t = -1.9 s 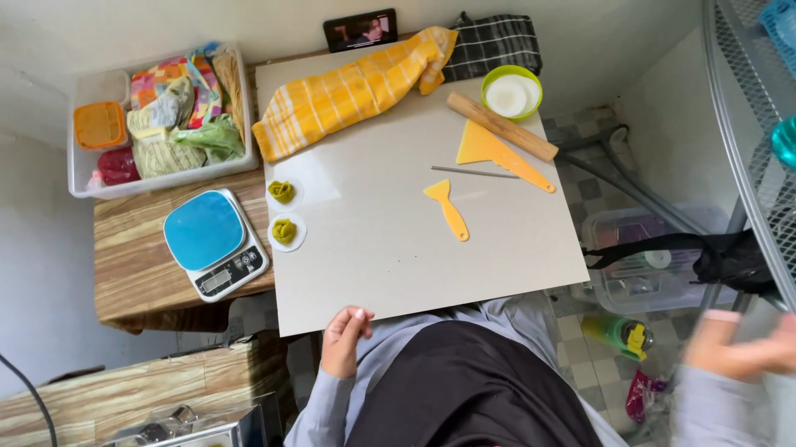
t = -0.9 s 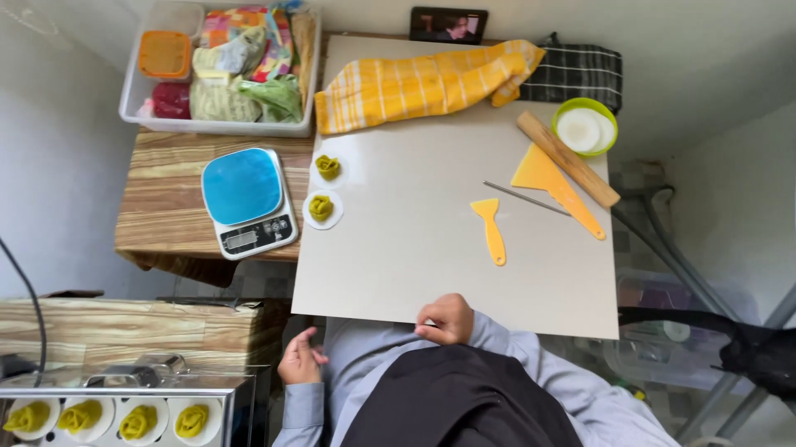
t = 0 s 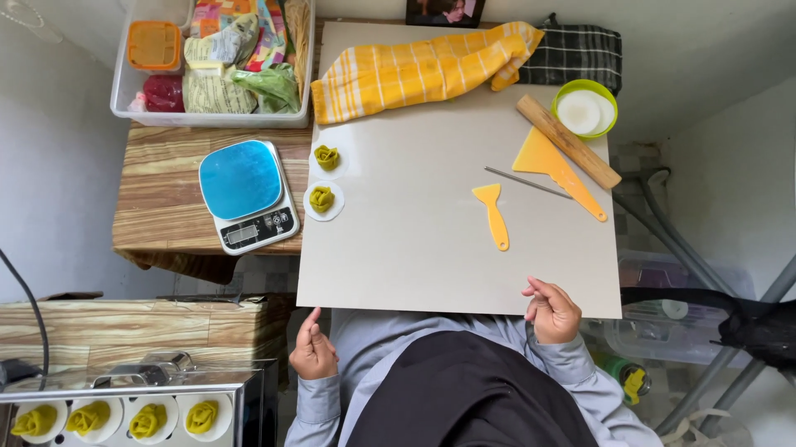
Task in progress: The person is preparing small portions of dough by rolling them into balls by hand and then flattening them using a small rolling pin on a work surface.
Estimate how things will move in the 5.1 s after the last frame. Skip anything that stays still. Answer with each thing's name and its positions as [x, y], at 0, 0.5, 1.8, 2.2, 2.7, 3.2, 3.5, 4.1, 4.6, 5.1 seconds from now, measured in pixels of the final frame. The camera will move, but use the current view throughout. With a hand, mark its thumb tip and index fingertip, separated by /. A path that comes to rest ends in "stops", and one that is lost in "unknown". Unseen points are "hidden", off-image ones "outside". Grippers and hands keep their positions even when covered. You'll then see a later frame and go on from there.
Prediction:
yellow-green dough ball: hidden hidden hidden hidden hidden hidden hidden [421, 191] [485, 215] [449, 235]
small yellow plastic scraper: [493, 214] [493, 214] [493, 214] [493, 214] [493, 214] [493, 214] [493, 214] [493, 214] [529, 218] [525, 210]
left hand: [313, 328]/[316, 309] [323, 323]/[312, 312] [292, 293]/[272, 280] [325, 263]/[277, 271] [333, 260]/[280, 267] [336, 261]/[283, 265] [335, 261]/[282, 266] [332, 263]/[286, 263] [350, 262]/[361, 264] [456, 234]/[460, 215]
right hand: [540, 290]/[531, 280] [571, 328]/[546, 305] [657, 252]/[683, 242] [478, 171]/[486, 139] [445, 103]/[466, 82] [443, 99]/[461, 72] [458, 90]/[479, 71] [412, 196]/[434, 171] [474, 226]/[498, 195] [447, 246]/[469, 219]

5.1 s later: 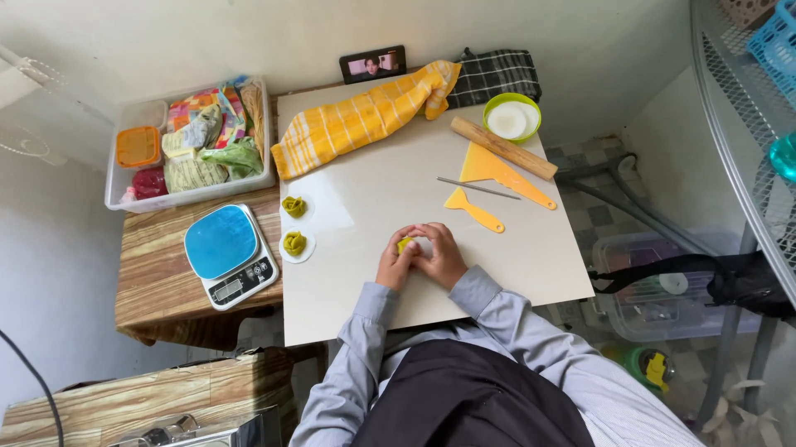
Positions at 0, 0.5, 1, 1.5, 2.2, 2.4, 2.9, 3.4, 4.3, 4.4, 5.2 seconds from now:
yellow-green dough ball: [405, 246] [364, 243] [384, 243] [387, 243] [402, 244] [404, 240] [439, 235] [436, 239] [430, 245] [432, 240] hidden
left hand: [413, 243]/[413, 226] [358, 240]/[359, 231] [382, 238]/[387, 233] [380, 242]/[383, 227] [392, 247]/[393, 221] [401, 251]/[391, 223] [399, 245]/[392, 223] [395, 243]/[394, 227] [396, 242]/[393, 227] [395, 242]/[393, 227] [388, 245]/[384, 229]
right hand: [406, 256]/[417, 226] [418, 322]/[405, 276] [589, 261]/[614, 238] [402, 253]/[402, 234] [405, 253]/[400, 223] [404, 246]/[400, 233] [425, 226]/[430, 232] [420, 232]/[428, 255] [415, 233]/[419, 240] [418, 231]/[417, 229] [411, 245]/[399, 223]

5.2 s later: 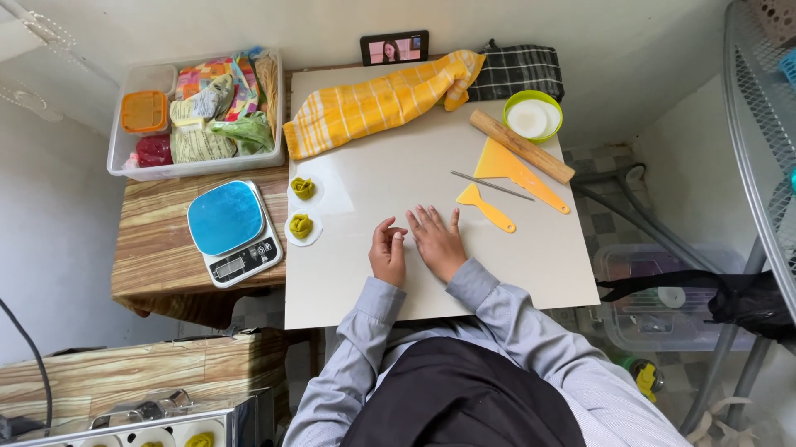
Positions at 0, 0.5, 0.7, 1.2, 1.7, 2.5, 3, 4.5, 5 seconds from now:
yellow-green dough ball: hidden hidden hidden hidden hidden [445, 257] [424, 226] [426, 233] [425, 235]
left hand: [395, 235]/[393, 219] [389, 234]/[382, 218] [389, 233]/[381, 217] [388, 235]/[381, 219] [389, 234]/[381, 218] [384, 233]/[376, 217] [392, 231]/[391, 219] [431, 245]/[420, 228] [428, 245]/[421, 233]
right hand: [417, 238]/[407, 214] [388, 196]/[401, 163] [392, 218]/[399, 188] [420, 272]/[425, 247] [394, 220]/[413, 183] [415, 287]/[410, 265] [411, 222]/[411, 199] [430, 215]/[426, 204] [425, 217]/[419, 209]

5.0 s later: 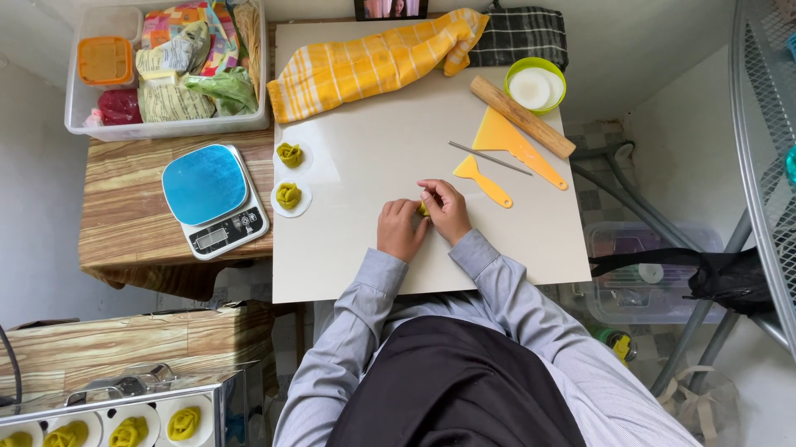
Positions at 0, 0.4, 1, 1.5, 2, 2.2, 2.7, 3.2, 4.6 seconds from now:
left hand: [426, 220]/[419, 207] [432, 219]/[417, 197] [420, 211]/[410, 193] [421, 211]/[410, 185] [404, 204]/[398, 185] stops
right hand: [424, 191]/[419, 183] [434, 187]/[428, 178] [418, 198]/[414, 186] [423, 195]/[416, 185] [415, 201]/[421, 189] [410, 208]/[414, 196] [410, 221]/[408, 212] [410, 213]/[419, 213] [414, 225]/[405, 204]

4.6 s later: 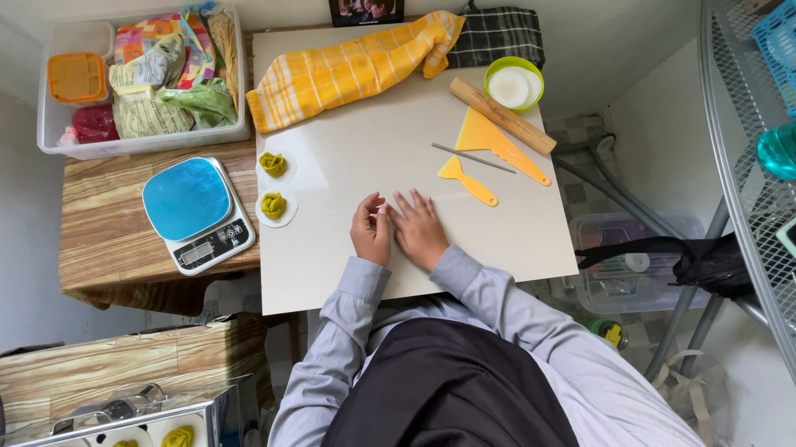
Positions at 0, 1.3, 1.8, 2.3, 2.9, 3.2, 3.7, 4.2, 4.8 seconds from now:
right hand: [397, 228]/[386, 207] [382, 198]/[391, 191] [386, 206]/[397, 207] [398, 236]/[409, 235] [377, 188]/[394, 178] [376, 178]/[395, 178] [385, 208]/[401, 210] [393, 220]/[404, 224] [372, 178]/[387, 174]

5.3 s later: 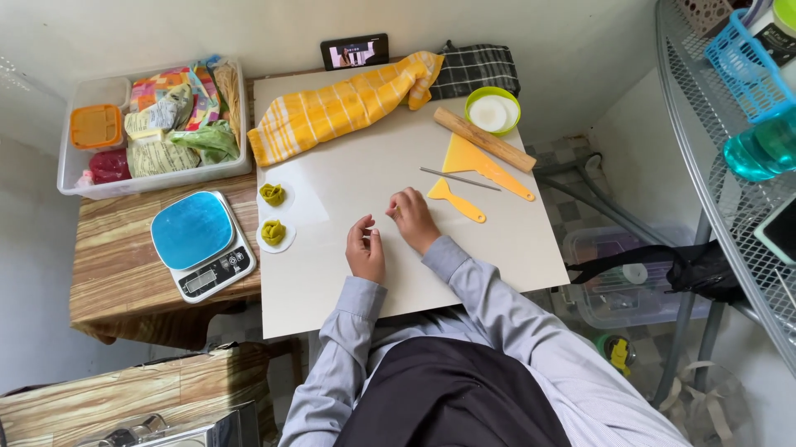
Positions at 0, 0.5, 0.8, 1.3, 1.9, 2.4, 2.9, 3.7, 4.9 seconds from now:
right hand: [385, 211]/[394, 206] [390, 224]/[396, 227] [389, 221]/[401, 222] [368, 196]/[388, 191] [379, 227]/[401, 227] [380, 239]/[384, 231] [371, 192]/[379, 169] [398, 257]/[396, 237] [385, 209]/[389, 191]

